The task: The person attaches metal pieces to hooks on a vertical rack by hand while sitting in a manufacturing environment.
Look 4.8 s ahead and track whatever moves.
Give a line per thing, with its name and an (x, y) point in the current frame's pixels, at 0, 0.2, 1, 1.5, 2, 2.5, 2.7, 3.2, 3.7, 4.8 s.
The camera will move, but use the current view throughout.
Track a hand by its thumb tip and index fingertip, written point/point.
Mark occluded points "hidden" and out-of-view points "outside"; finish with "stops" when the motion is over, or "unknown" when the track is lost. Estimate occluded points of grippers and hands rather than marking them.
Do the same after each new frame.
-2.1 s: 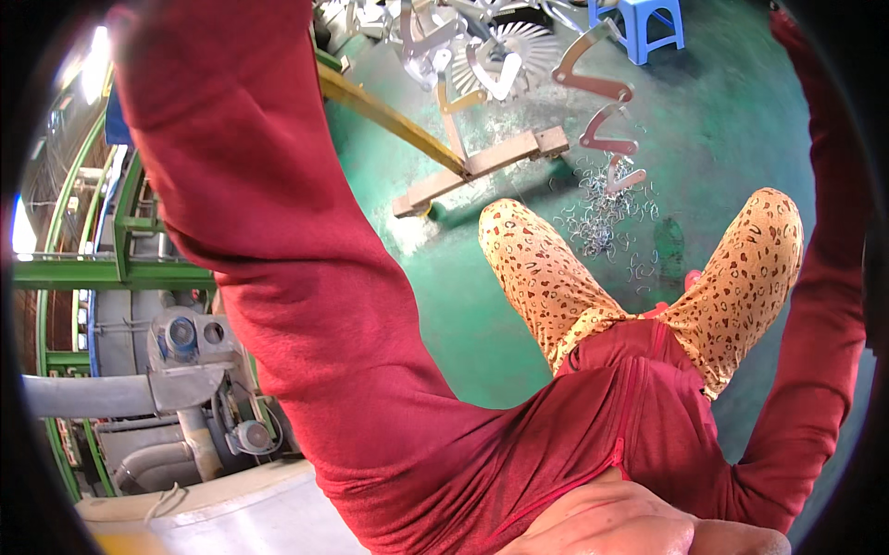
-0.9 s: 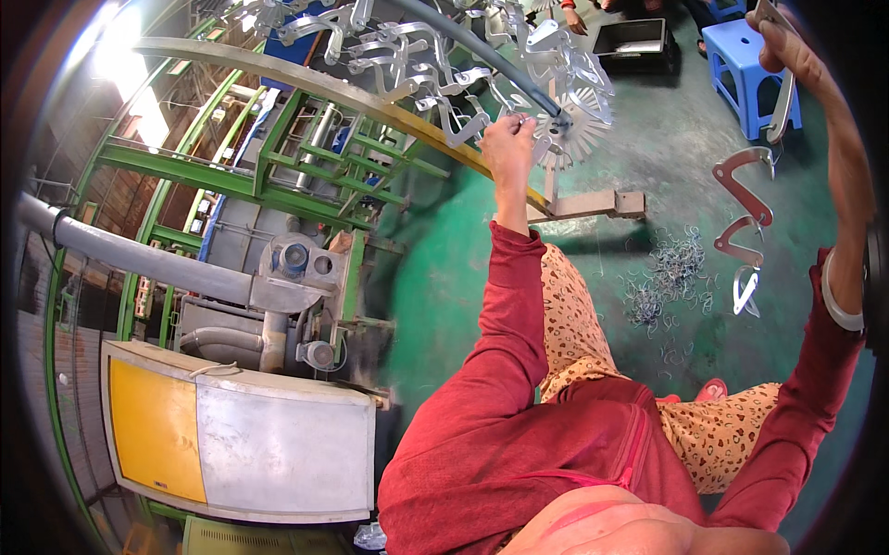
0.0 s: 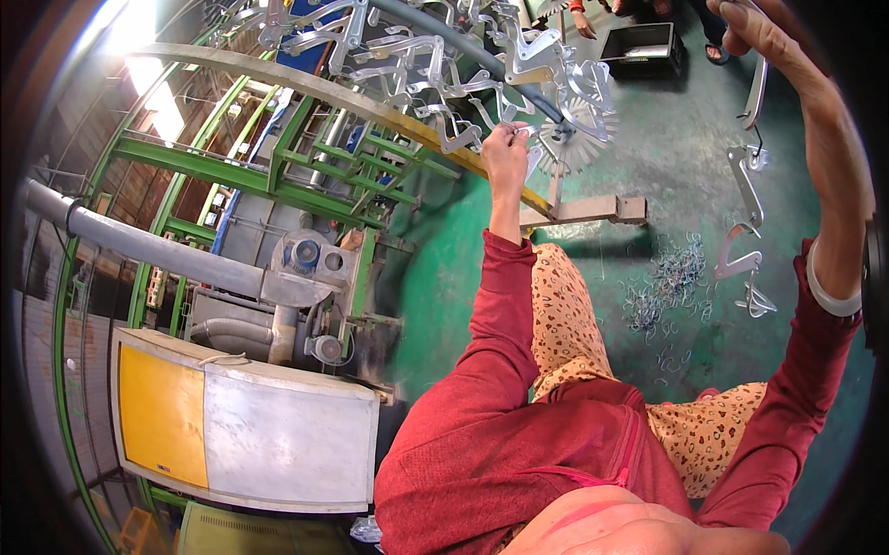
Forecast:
chain of linked L-shaped metal brackets: (747, 194) (741, 199) (749, 201) (727, 195) (671, 194) (530, 149) (479, 100) (439, 72) (448, 40) hidden
left hand: (523, 133)/(524, 128) (524, 133)/(525, 127) (514, 143)/(495, 129) (542, 151)/(533, 135) (606, 66)/(593, 53) (456, 0)/outside outside (211, 8)/(217, 2) outside outside
right hand: (748, 33)/(739, 26) (748, 33)/(738, 27) (703, 40)/(694, 28) (681, 65)/(674, 45) (611, 97)/(615, 80) (505, 35)/(505, 15) outside outside outside outside

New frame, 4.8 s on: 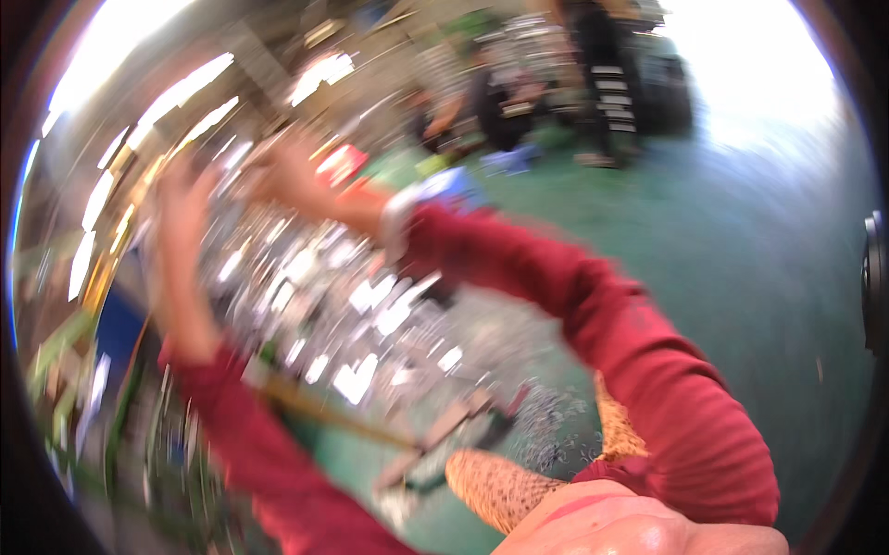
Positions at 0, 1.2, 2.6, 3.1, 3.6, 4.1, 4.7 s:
chain of linked L-shaped metal brackets: hidden (336, 233) (332, 248) (338, 233) (354, 251) (344, 261) (345, 257)
vertical pole rack with spoked discs: (320, 284) (265, 277) (273, 281) (294, 264) (311, 277) (305, 280) (303, 281)
left hand: (210, 172)/(204, 169) (117, 288)/(121, 290) (140, 266)/(141, 268) (226, 202)/(221, 207) (252, 178)/(244, 183) (237, 193)/(232, 194) (228, 196)/(224, 195)
right hand: (245, 191)/(251, 177) (222, 137)/(229, 143) (216, 160)/(227, 165) (222, 148)/(227, 155) (271, 142)/(258, 142) (255, 190)/(244, 161) (270, 170)/(256, 159)

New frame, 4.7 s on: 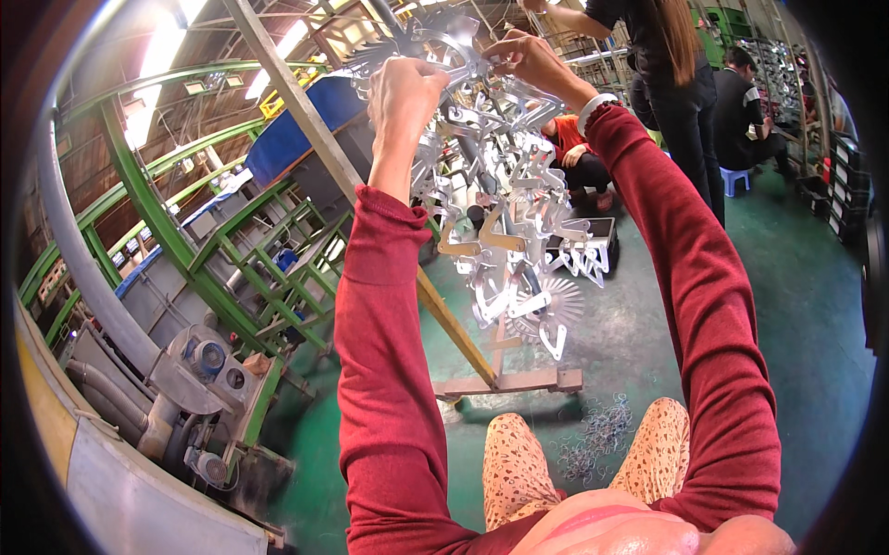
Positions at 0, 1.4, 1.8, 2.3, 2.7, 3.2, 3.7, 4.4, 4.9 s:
chain of linked L-shaped metal brackets: (535, 187) (546, 210) (545, 199) (547, 210) (548, 219) (550, 230) (548, 232) (577, 265) (571, 248)
vertical pole rack with spoked discs: (483, 187) (486, 191) (505, 253) stops
left hand: (441, 78)/(437, 76) (398, 59)/(396, 77) (493, 280)/(492, 277) (541, 321)/(539, 309) (572, 336)/(557, 324) (580, 322)/(586, 326) (598, 325)/(603, 329) (601, 341)/(610, 340) (599, 363)/(594, 339)
right hand: (492, 71)/(481, 55) (476, 99)/(485, 90) (496, 90)/(506, 83) unknown

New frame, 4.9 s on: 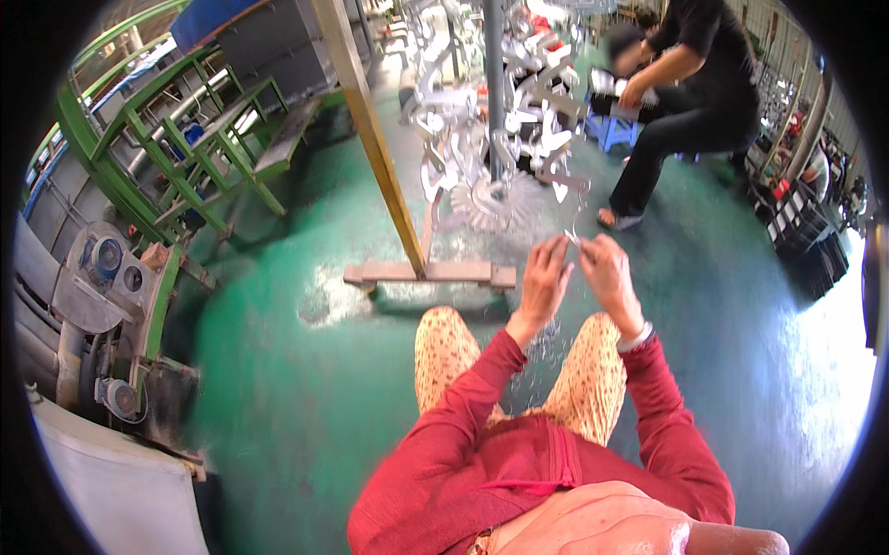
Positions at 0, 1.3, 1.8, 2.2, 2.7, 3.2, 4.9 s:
chain of linked L-shaped metal brackets: (558, 139) (561, 139) (558, 161) (548, 120) (550, 79) (539, 72) (578, 87)
long thin wire hook: (572, 233) (572, 238) (557, 238) (537, 219) (515, 258) (480, 265) (504, 305)
left hand: (563, 266)/(565, 239) (566, 237)/(572, 237) (549, 228)/(554, 231) (534, 212)/(539, 218) (512, 245)/(522, 252) (480, 258)/(486, 264) (507, 301)/(509, 301)
right hand: (583, 254)/(583, 245) (584, 239)/(585, 233) (564, 232)/(566, 226) (541, 219)/(547, 211) (539, 212)/(542, 198) (531, 218)/(535, 207) (560, 223)/(561, 213)

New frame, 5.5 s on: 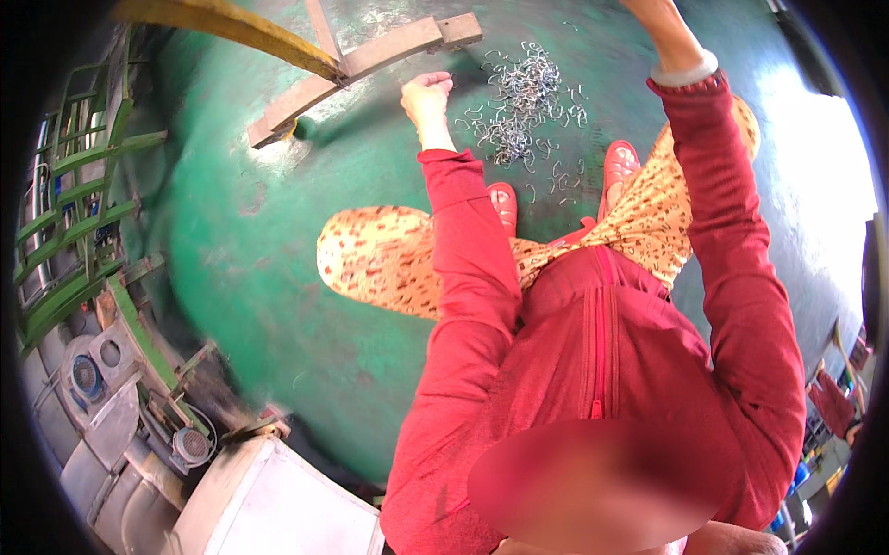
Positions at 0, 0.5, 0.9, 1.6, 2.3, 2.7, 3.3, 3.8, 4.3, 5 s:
long thin wire hook: (442, 80) (417, 107) stops
left hand: (449, 83)/(445, 76) (493, 116)/(492, 115) (492, 103)/(488, 100) outside outside outside outside outside outside outside

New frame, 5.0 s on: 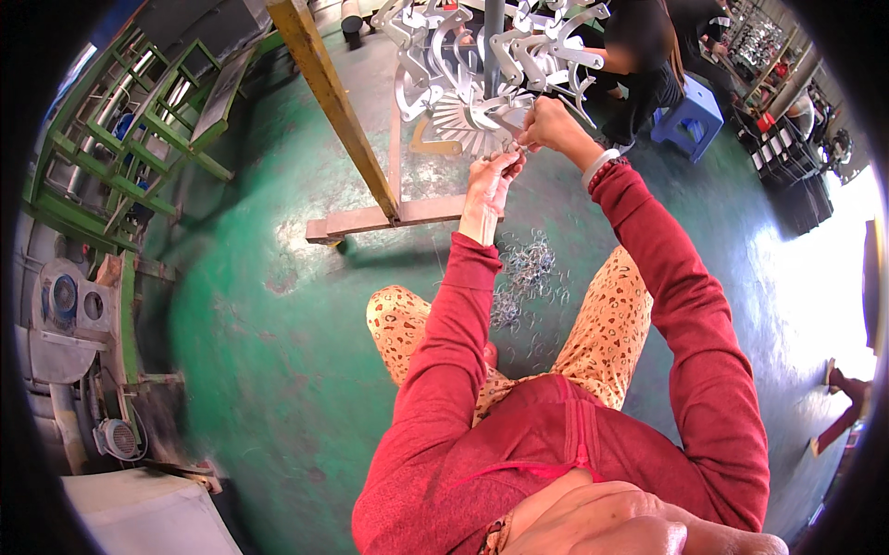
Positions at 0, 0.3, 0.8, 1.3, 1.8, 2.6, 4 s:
chain of linked L-shaped metal brackets: (521, 62) (525, 64) (516, 39) outside stops
left hand: (515, 156)/(514, 152) (514, 157)/(510, 156) (511, 162)/(509, 162) (505, 164)/(505, 158) (504, 163)/(500, 160) (509, 165)/(504, 159) (592, 27)/(573, 11)

